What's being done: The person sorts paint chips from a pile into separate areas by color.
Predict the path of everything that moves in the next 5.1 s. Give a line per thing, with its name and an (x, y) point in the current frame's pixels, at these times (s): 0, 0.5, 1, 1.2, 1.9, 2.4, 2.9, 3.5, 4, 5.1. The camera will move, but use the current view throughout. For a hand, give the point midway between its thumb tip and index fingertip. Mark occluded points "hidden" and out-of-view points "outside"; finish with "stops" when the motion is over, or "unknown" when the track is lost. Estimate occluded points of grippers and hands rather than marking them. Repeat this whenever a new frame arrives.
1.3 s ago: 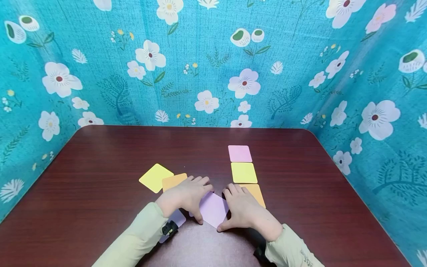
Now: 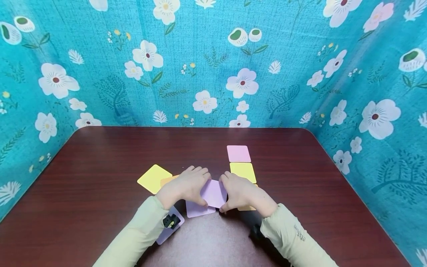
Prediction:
lavender paint chip: (213, 194) (214, 180) (215, 168) (215, 164) (216, 156) (216, 153) stops
left hand: (212, 194) (210, 182) (212, 170) (213, 166) (214, 160) (214, 157) (213, 157) (214, 156) (213, 156) (203, 182)
right hand: (225, 198) (224, 182) (226, 169) (226, 165) (226, 159) (226, 156) (225, 156) (225, 156) (224, 153) (219, 179)

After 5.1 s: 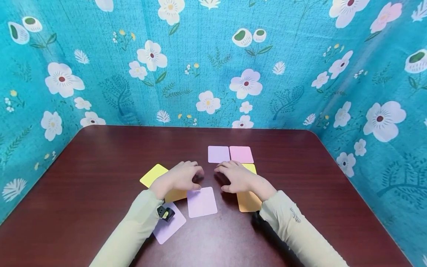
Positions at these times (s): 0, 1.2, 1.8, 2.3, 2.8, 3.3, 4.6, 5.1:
lavender paint chip: (202, 202) (205, 201) (207, 198) (212, 186) (215, 173) (217, 162) (218, 154) (218, 154)
left hand: (205, 183) (201, 204) (205, 201) (208, 188) (212, 175) (214, 165) (216, 158) (213, 158)
right hand: (221, 180) (213, 203) (216, 199) (222, 186) (225, 174) (228, 166) (228, 158) (227, 158)

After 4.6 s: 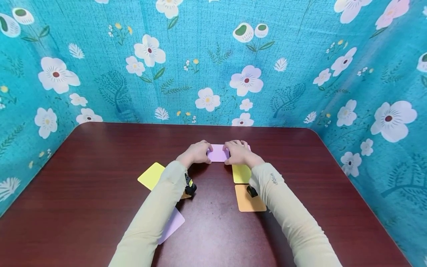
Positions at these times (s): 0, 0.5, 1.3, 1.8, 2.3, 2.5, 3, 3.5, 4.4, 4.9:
orange paint chip: (185, 195) (185, 195) (185, 195) (185, 195) (185, 195) (180, 190) (183, 189) (189, 187) (208, 187) (221, 189)
left hand: (215, 157) (212, 157) (199, 166) (191, 173) (182, 186) (180, 188) (183, 189) (189, 187) (203, 188) (216, 191)
right hand: (228, 156) (227, 157) (215, 166) (203, 176) (194, 184) (192, 186) (191, 186) (197, 186) (217, 185) (231, 188)

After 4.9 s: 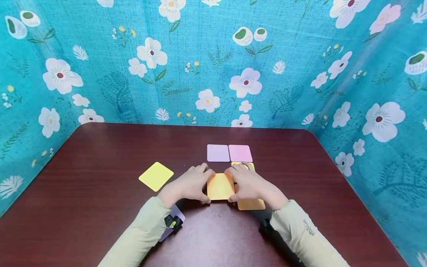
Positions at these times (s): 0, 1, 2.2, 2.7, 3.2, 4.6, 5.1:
orange paint chip: (220, 186) (245, 195) (249, 195) stops
left hand: (216, 190) (239, 201) (245, 201) (244, 203) (219, 188) (157, 185) (158, 185)
right hand: (231, 187) (255, 197) (261, 198) (260, 199) (236, 183) (181, 175) (173, 176)

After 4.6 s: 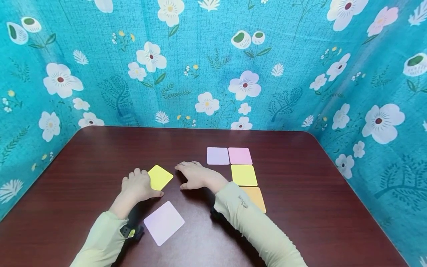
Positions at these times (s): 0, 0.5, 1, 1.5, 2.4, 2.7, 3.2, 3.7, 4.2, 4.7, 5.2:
yellow paint chip: (157, 179) (160, 179) (165, 180) (164, 183) (166, 185) (171, 186) (188, 180) (212, 175) (227, 173) (236, 173) (242, 172)
left hand: (156, 188) (157, 187) (164, 185) (163, 186) (168, 188) (172, 187) (188, 183) (211, 178) (227, 177) (234, 177) (241, 176)
right hand: (181, 177) (172, 179) (172, 181) (172, 182) (176, 187) (182, 186) (199, 181) (222, 176) (237, 175) (245, 176) (252, 177)

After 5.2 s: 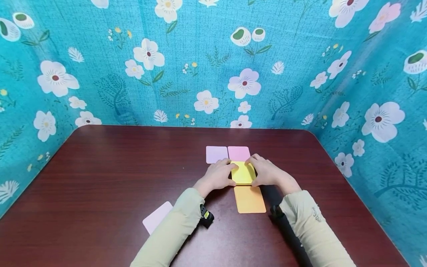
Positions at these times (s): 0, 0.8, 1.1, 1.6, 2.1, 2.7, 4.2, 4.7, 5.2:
lavender paint chip: (157, 217) (157, 217) (157, 217) (157, 217) (157, 217) (157, 217) (164, 234) (169, 233) (176, 224)
left hand: (241, 176) (241, 178) (233, 177) (214, 180) (196, 185) (178, 194) (164, 231) (166, 229) (174, 220)
right hand: (252, 176) (253, 177) (246, 174) (231, 178) (219, 184) (205, 195) (176, 220) (179, 220) (185, 213)

